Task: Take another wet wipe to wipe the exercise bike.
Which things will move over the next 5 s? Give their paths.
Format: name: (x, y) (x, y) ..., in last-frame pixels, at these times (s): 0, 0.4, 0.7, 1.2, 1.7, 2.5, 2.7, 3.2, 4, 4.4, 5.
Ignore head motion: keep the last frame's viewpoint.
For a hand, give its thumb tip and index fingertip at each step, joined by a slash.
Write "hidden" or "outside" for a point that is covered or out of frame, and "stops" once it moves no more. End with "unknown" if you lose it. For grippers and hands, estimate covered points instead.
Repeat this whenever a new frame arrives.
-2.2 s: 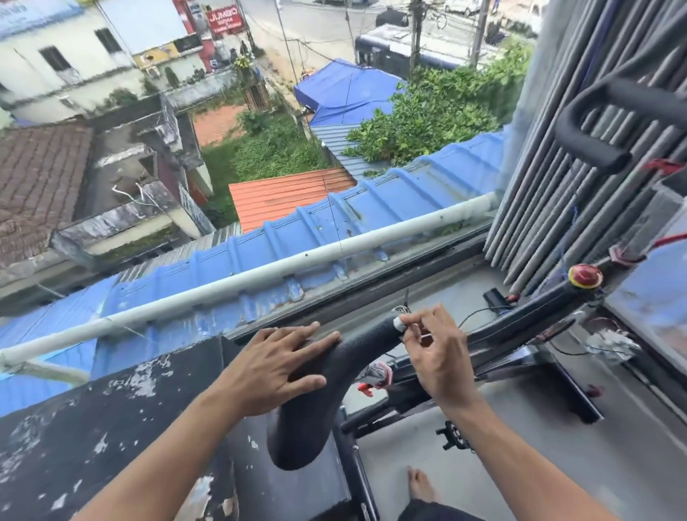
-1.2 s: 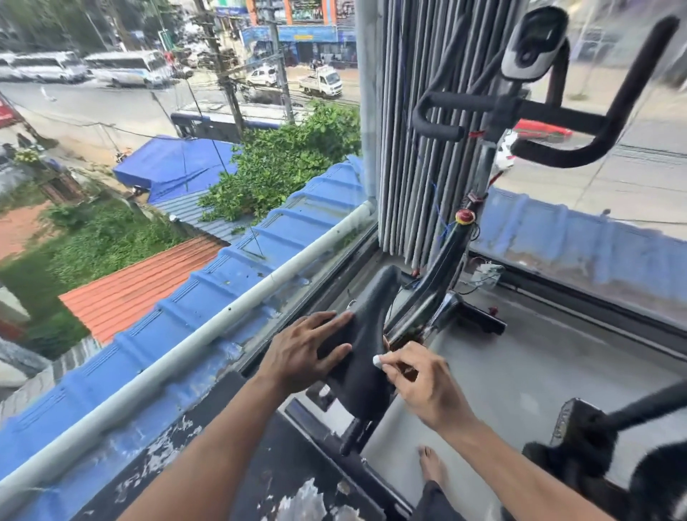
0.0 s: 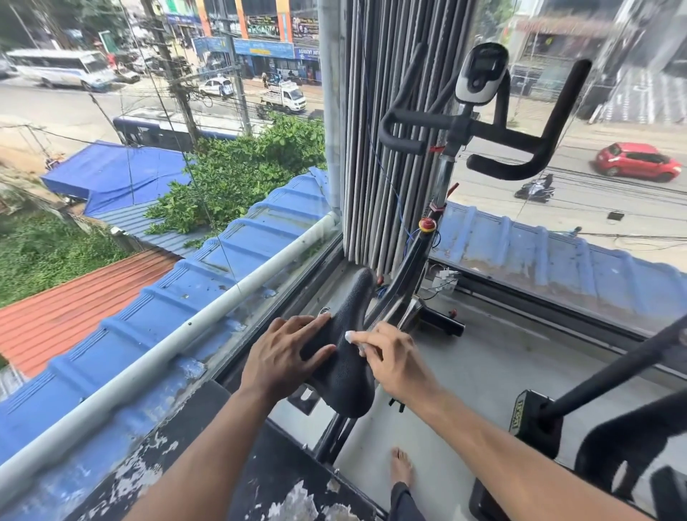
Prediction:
crumpled white wet wipe: (351, 337) (364, 286) (363, 268) (346, 304) (325, 309) (349, 283) (352, 286) (365, 381) (365, 377) (356, 332) (339, 338)
left hand: (332, 344)/(327, 311) (308, 364)/(303, 329) (307, 368)/(297, 328) (305, 373)/(295, 331) (305, 376)/(294, 332) (305, 375)/(294, 331) (305, 376)/(294, 333) (305, 375)/(294, 332) (304, 375)/(293, 332) (301, 380)/(286, 335) (299, 387)/(281, 338)
right hand: (365, 344)/(350, 334) (374, 290)/(367, 280) (374, 270)/(368, 269) (358, 297)/(356, 299) (342, 294)/(337, 306) (357, 276)/(349, 280) (364, 282)/(353, 283) (376, 383)/(367, 381) (377, 385)/(368, 380) (367, 346)/(359, 339) (350, 327)/(341, 325)

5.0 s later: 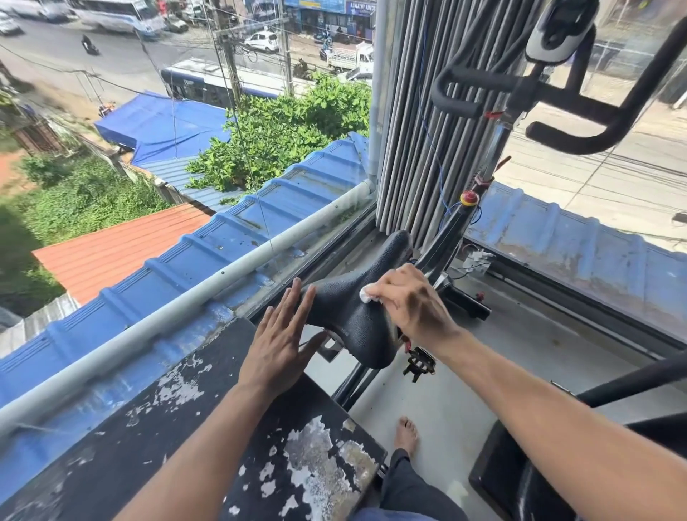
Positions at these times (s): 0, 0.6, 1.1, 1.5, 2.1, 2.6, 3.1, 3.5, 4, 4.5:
crumpled white wet wipe: (367, 294) (372, 257) (307, 286) (341, 277) (387, 305) (396, 327) (356, 321) (377, 348) (365, 355) (366, 356)
left hand: (325, 334)/(311, 287) (320, 331)/(306, 287) (299, 344)/(278, 299) (301, 343)/(279, 297) (344, 310)/(347, 271) (386, 291)/(397, 259) (396, 272)/(412, 247) (394, 271)/(409, 246) (395, 273)/(409, 248) (350, 268)/(352, 231)
right hand: (380, 284)/(371, 282) (386, 256)/(377, 257) (320, 278)/(308, 281) (352, 273)/(343, 273) (398, 315)/(393, 310) (397, 339)/(396, 335) (371, 330)/(362, 330) (387, 349)/(376, 351) (373, 353)/(361, 353) (375, 359)/(366, 366)

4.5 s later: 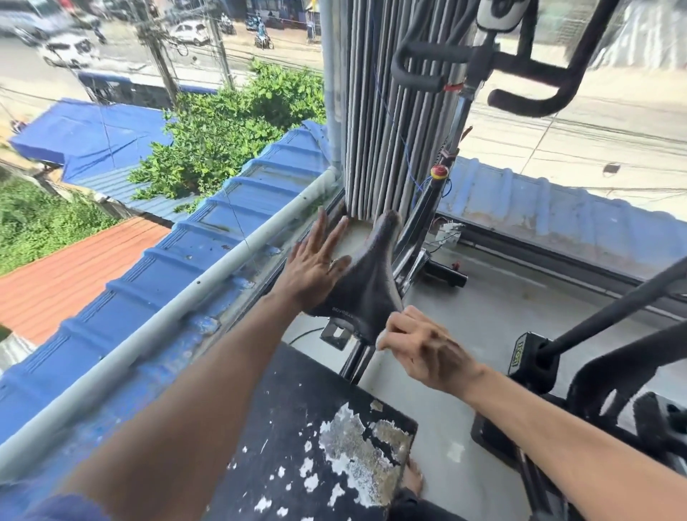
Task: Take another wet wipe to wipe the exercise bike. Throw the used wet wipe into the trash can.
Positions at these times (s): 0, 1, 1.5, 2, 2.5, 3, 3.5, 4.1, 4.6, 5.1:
crumpled white wet wipe: (381, 339) (378, 249) (376, 216) (372, 298) (404, 349) (455, 418) outside hidden hidden hidden
left hand: (348, 256)/(344, 219) (296, 297)/(275, 265) (355, 271)/(337, 243) (342, 275)/(338, 254) (353, 287)/(338, 258) (409, 393)/(404, 355) outside unknown
right hand: (391, 340)/(383, 349) (315, 274)/(304, 279) (393, 209)/(382, 214) (381, 299)/(367, 304) (412, 351)/(402, 351) (462, 435)/(463, 413) outside unknown

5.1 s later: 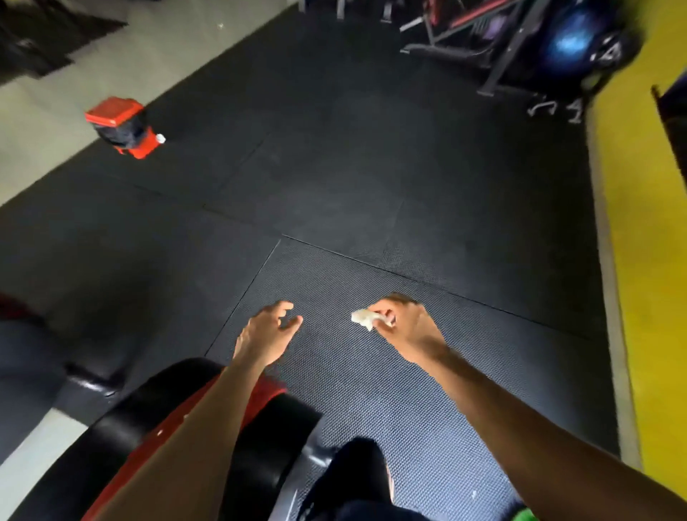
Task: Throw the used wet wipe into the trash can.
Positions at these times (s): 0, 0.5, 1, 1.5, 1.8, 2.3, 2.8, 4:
crumpled white wet wipe: (367, 318) (304, 188) (202, 125) (109, 78) (59, 59) (28, 40) (14, 24) (49, 48)
left hand: (302, 314)/(294, 303) (269, 203)/(262, 196) (166, 137)/(156, 132) (81, 100)/(76, 102) (35, 78)/(32, 79) outside outside (30, 42)/(41, 47)
right hand: (375, 315)/(370, 303) (309, 188)/(307, 187) (206, 120)/(203, 117) (115, 78)/(112, 75) (64, 58)/(61, 56) (35, 40)/(32, 38) (17, 24)/(17, 22) (49, 48)/(52, 48)

